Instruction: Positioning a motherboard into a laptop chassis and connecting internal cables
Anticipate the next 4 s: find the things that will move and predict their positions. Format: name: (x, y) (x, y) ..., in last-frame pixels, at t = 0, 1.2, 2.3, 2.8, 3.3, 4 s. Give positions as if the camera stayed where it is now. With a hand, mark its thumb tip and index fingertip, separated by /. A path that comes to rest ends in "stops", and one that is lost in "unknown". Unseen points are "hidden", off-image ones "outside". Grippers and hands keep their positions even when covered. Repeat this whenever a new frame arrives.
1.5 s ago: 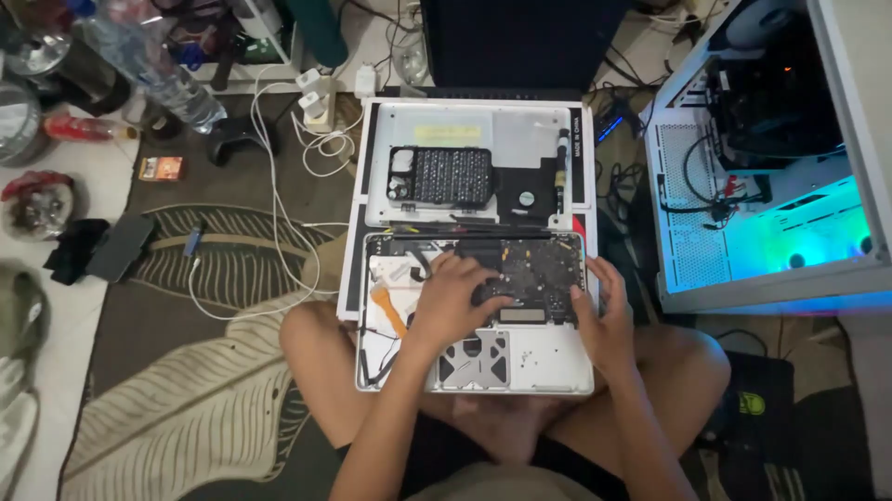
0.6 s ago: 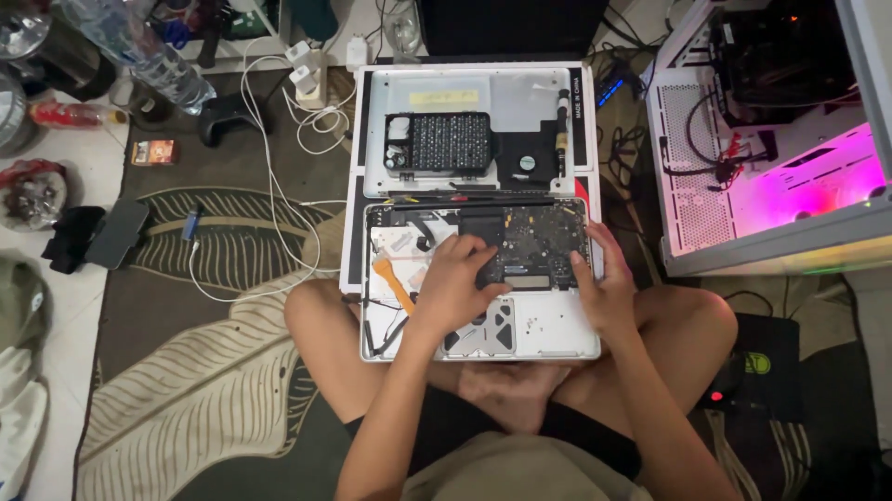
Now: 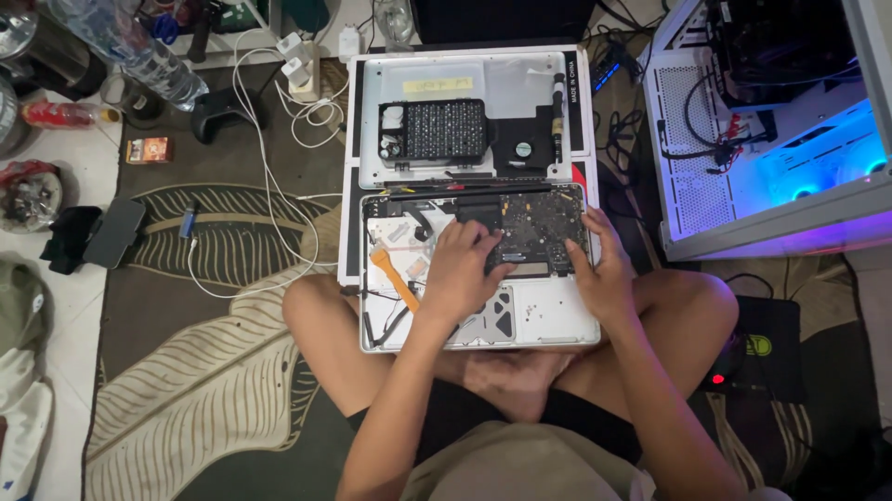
left hand: (509, 272)/(496, 237) (558, 237)/(547, 202) stops

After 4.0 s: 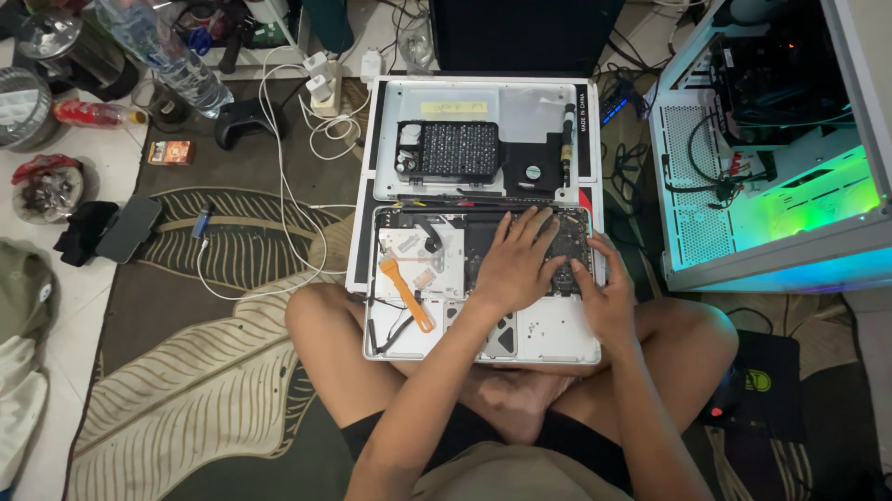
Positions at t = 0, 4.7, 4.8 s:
right hand: (573, 262)/(585, 242) (577, 267)/(589, 246) (584, 242)/(596, 226)

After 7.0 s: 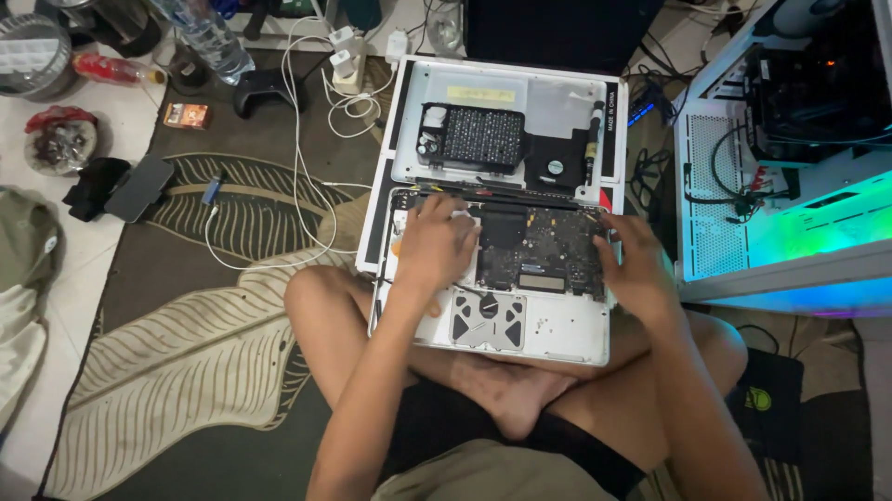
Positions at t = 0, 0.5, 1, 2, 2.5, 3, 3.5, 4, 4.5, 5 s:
left hand: (475, 239)/(472, 230) (534, 247)/(532, 236) (567, 271)/(543, 217) (548, 279)/(543, 225) (536, 278)/(533, 220) (513, 285)/(511, 245) (502, 291)/(496, 285) (498, 285)/(492, 288) (515, 280)/(508, 272) (517, 283)/(512, 250)

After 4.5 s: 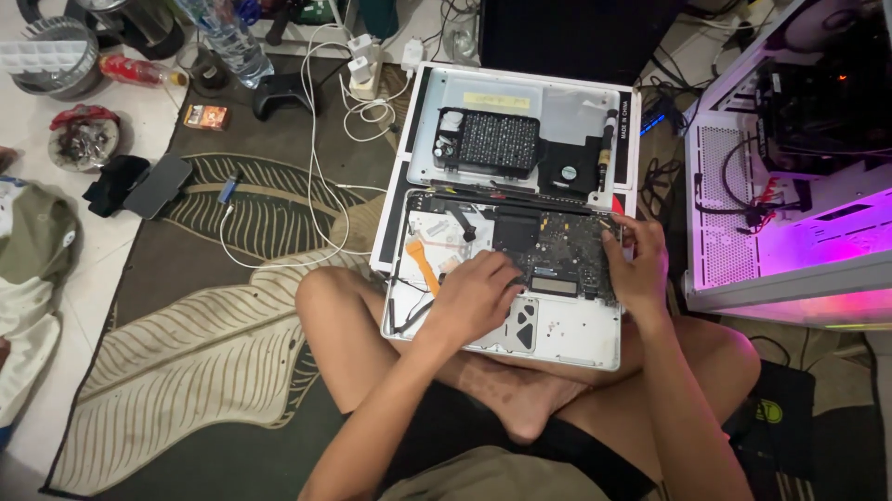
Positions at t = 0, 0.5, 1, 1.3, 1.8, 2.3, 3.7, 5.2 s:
black laptop motherboard: (560, 250) (560, 252) (559, 254) (560, 255) (566, 256) (572, 254) (584, 250) (595, 243)
silver laptop chassis: (505, 277) (506, 279) (506, 281) (506, 282) (510, 281) (524, 274) (553, 256) (552, 255)
left hand: (520, 288)/(513, 280) (521, 291)/(517, 257) (524, 297)/(524, 256) (523, 295)/(527, 258) (556, 257)/(553, 229) (619, 266)/(619, 231) (603, 312)/(609, 226) (612, 281)/(615, 225)
right hand: (603, 238)/(613, 221) (606, 239)/(612, 224) (606, 236)/(611, 223) (607, 239)/(610, 225) (608, 244)/(619, 229) (622, 251)/(637, 230) (604, 343)/(600, 341) (612, 337)/(617, 304)

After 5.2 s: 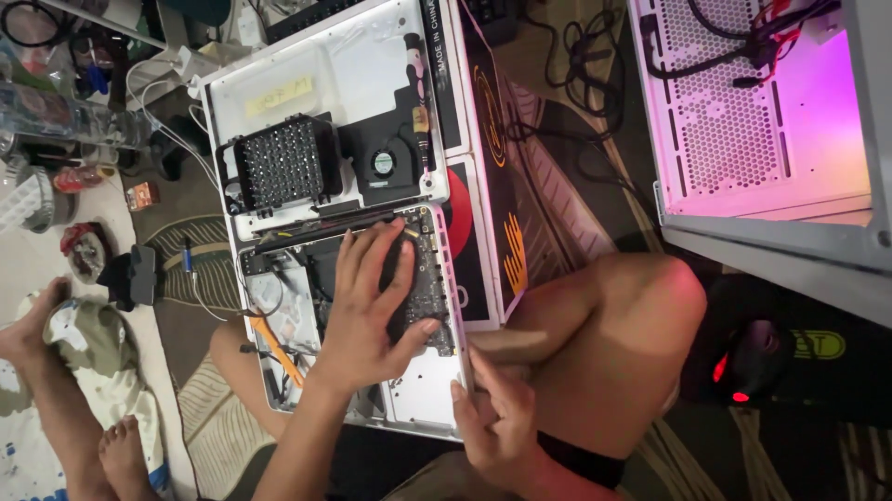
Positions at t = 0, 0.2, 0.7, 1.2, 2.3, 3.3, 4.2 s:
black laptop motherboard: (394, 288) (391, 278) (383, 274) (365, 284) (382, 269) (378, 273) (383, 265)
silver laptop chassis: (353, 320) (347, 310) (340, 308) (348, 305) (337, 311) stops
left hand: (438, 322)/(419, 245) (442, 309)/(417, 237) (441, 300)/(409, 233) (351, 294)/(352, 253) (321, 331)/(322, 303) (336, 342)/(322, 303) (373, 320)/(345, 283)
right hand: (455, 393)/(459, 344) (460, 378)/(465, 332) (459, 359)/(468, 334) (473, 343)/(479, 323) (462, 318)/(457, 291) (455, 317)/(455, 284) (450, 318)/(464, 284)

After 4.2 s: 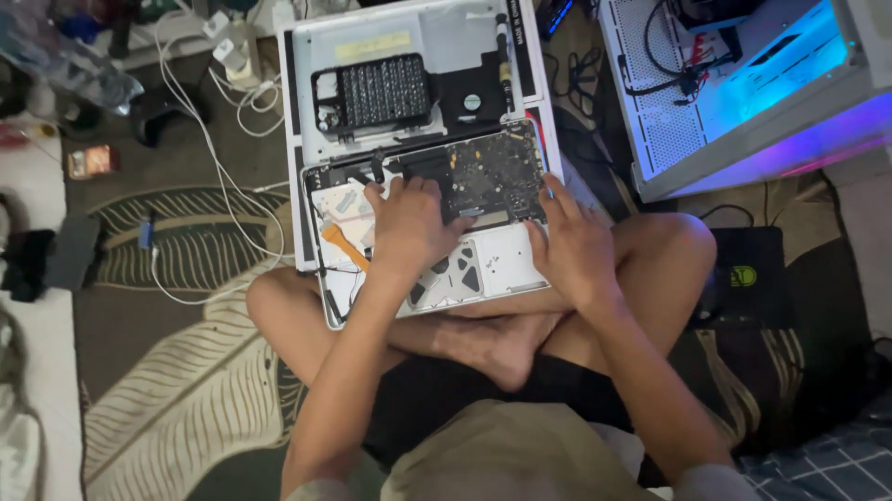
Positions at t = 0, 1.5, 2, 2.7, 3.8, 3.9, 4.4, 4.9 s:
left hand: (465, 224)/(432, 199) (480, 215)/(454, 171) (479, 217)/(451, 180) (484, 213)/(454, 174) (487, 203)/(455, 166) (488, 202)/(455, 165) (491, 204)/(455, 173) (494, 210)/(455, 178)
right hand: (527, 227)/(542, 197) (525, 224)/(530, 180) (545, 159)/(523, 135) (548, 135)/(521, 133) (551, 172)/(540, 151) (553, 176)/(543, 154) (548, 178)/(537, 158) (524, 185)/(531, 163)

